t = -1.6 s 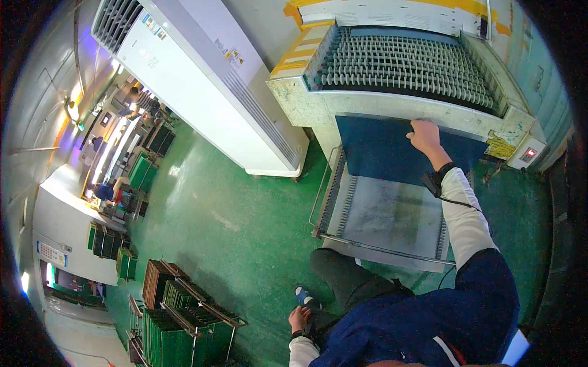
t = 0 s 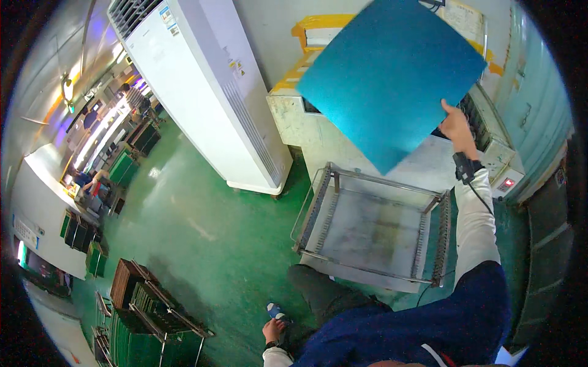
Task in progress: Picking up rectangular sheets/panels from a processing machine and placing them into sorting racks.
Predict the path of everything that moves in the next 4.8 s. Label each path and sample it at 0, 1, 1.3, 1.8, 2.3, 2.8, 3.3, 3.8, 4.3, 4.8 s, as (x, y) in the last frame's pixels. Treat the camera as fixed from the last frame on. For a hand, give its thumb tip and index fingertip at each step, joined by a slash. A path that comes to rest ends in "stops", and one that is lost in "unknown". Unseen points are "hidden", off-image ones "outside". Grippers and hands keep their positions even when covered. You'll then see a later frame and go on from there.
blue rectangular panel: (393, 81) (392, 91) (392, 92) (401, 91) (414, 97) (386, 125) (381, 111) (383, 82) (381, 73) (391, 83)
left hand: (273, 317)/(276, 319) (274, 320)/(275, 321) (274, 319)/(276, 320) (273, 319)/(275, 320) (272, 319)/(273, 320) (272, 236)/(274, 238) (323, 222)/(321, 216) (267, 301)/(268, 302) (278, 309)/(280, 311) (281, 310)/(284, 312)
right hand: (442, 100)/(437, 94) (414, 103)/(412, 106) (415, 100)/(412, 104) (405, 107)/(403, 108) (409, 115)/(407, 116) (411, 159)/(407, 164) (412, 138)/(408, 141) (392, 109)/(395, 100) (381, 95)/(386, 87) unknown

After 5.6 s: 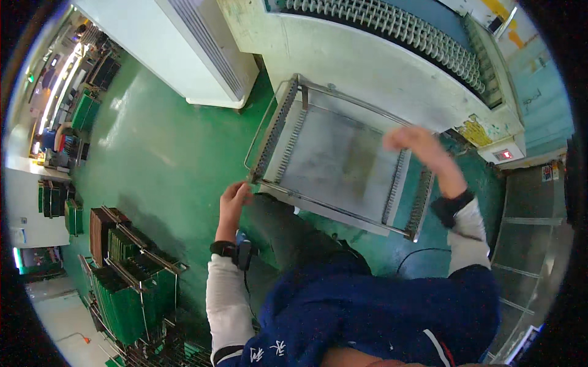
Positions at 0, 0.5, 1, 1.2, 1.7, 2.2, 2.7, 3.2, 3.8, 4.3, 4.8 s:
empty slotted metal rack: (340, 158) (340, 158) (339, 157) (335, 158) (348, 153) (344, 151) (344, 155) (340, 157) (338, 159) (342, 140) (239, 156)
left hand: (246, 185)/(248, 183) (293, 194)/(286, 196) (296, 194)/(289, 198) (296, 196)/(292, 199) (302, 200)/(303, 201) (305, 202)/(308, 211) (290, 197)/(289, 203) (273, 164)/(258, 150) (268, 154)/(265, 158) (245, 162)/(247, 163) (150, 234)/(159, 236)
right hand: (399, 135)/(392, 141) (384, 210)/(385, 218) (346, 132)/(350, 137) (344, 103)/(348, 100) (348, 91)/(352, 88) (340, 90)/(343, 90) (341, 87)/(340, 86) (330, 94)/(330, 89) (412, 155)/(421, 146) (333, 148)/(338, 137) (226, 170)/(232, 158)

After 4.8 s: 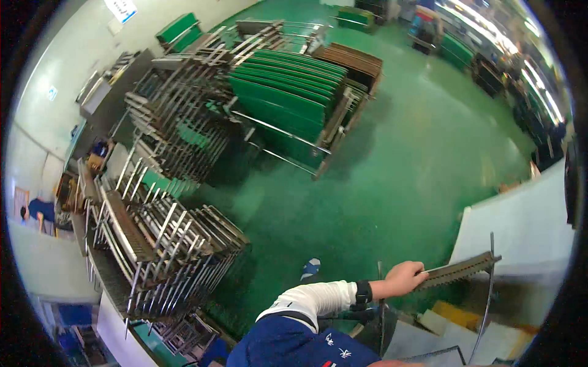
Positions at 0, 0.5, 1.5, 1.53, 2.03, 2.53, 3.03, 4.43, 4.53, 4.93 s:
empty slotted metal rack: (434, 317) (372, 200) (261, 58) (257, 55) (179, 47) (155, 60) (169, 78) (165, 87) stops
left hand: (426, 274)/(418, 275) (278, 178)/(279, 188) (167, 100)/(176, 105) (162, 100)/(171, 104) (116, 101)/(123, 102) (117, 100)/(122, 99) (138, 109)/(138, 111) (226, 100)/(227, 104) (226, 104)/(228, 108) (228, 104)/(228, 109)
right hand: (437, 336)/(441, 333) (452, 267)/(455, 259) (363, 52)/(365, 48) (356, 48)/(358, 44) (236, 4)/(239, 1) (186, 15)/(189, 14) (199, 35)/(201, 33) (392, 165)/(389, 171) (382, 162)/(379, 167) (358, 139)/(356, 147)

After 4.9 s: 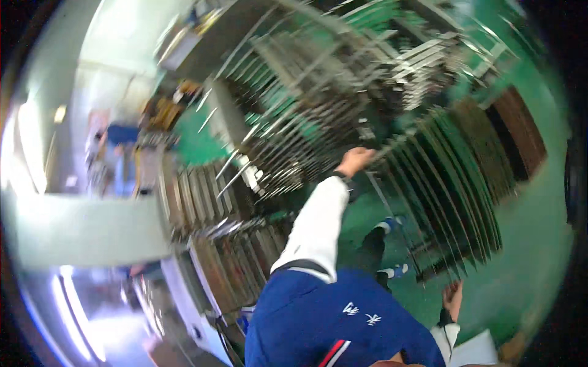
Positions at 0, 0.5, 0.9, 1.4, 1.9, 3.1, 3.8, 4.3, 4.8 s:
metal rack loaded with green panels: (432, 197) (434, 200) (432, 198) (432, 200) (430, 219) (388, 366) outside outside outside
left hand: (371, 153)/(369, 155) (385, 144)/(381, 151) (397, 140)/(396, 148) (404, 130)/(401, 136) (400, 145)/(394, 146) (449, 355)/(449, 350) outside outside outside
right hand: (458, 285)/(455, 280) (460, 282)/(468, 268) (458, 288)/(463, 280) (451, 283)/(459, 272) (458, 276)/(453, 274) outside outside outside outside

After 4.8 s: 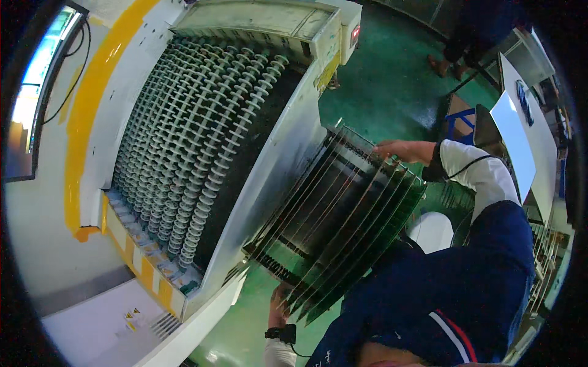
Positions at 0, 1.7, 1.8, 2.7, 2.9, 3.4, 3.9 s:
metal rack loaded with green panels: (335, 220) (317, 197) stops
left hand: (280, 292)/(284, 285) (336, 290)/(316, 288) (342, 284)/(322, 281) (354, 252)/(330, 244) (360, 246)/(338, 235) (356, 254)/(339, 242) (348, 255)/(337, 243)
right hand: (375, 151)/(376, 156) (407, 240)/(406, 223) (411, 243)/(409, 227) unknown

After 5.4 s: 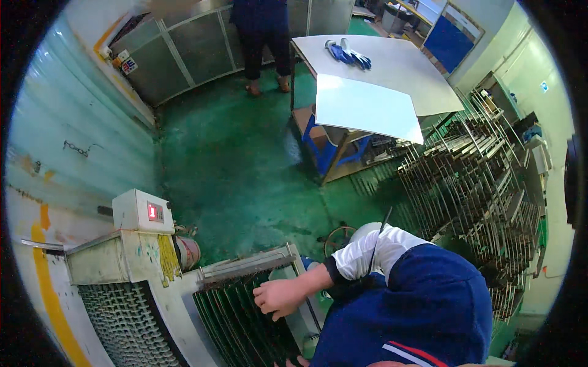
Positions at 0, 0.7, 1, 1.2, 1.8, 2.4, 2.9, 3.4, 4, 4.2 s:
right hand: (278, 319)/(270, 310) (277, 320)/(269, 311) (280, 318)/(269, 311) (279, 316)/(268, 310) (277, 313)/(265, 307) (302, 332)/(291, 330) (295, 326)/(289, 322) (298, 336)/(288, 327) stops

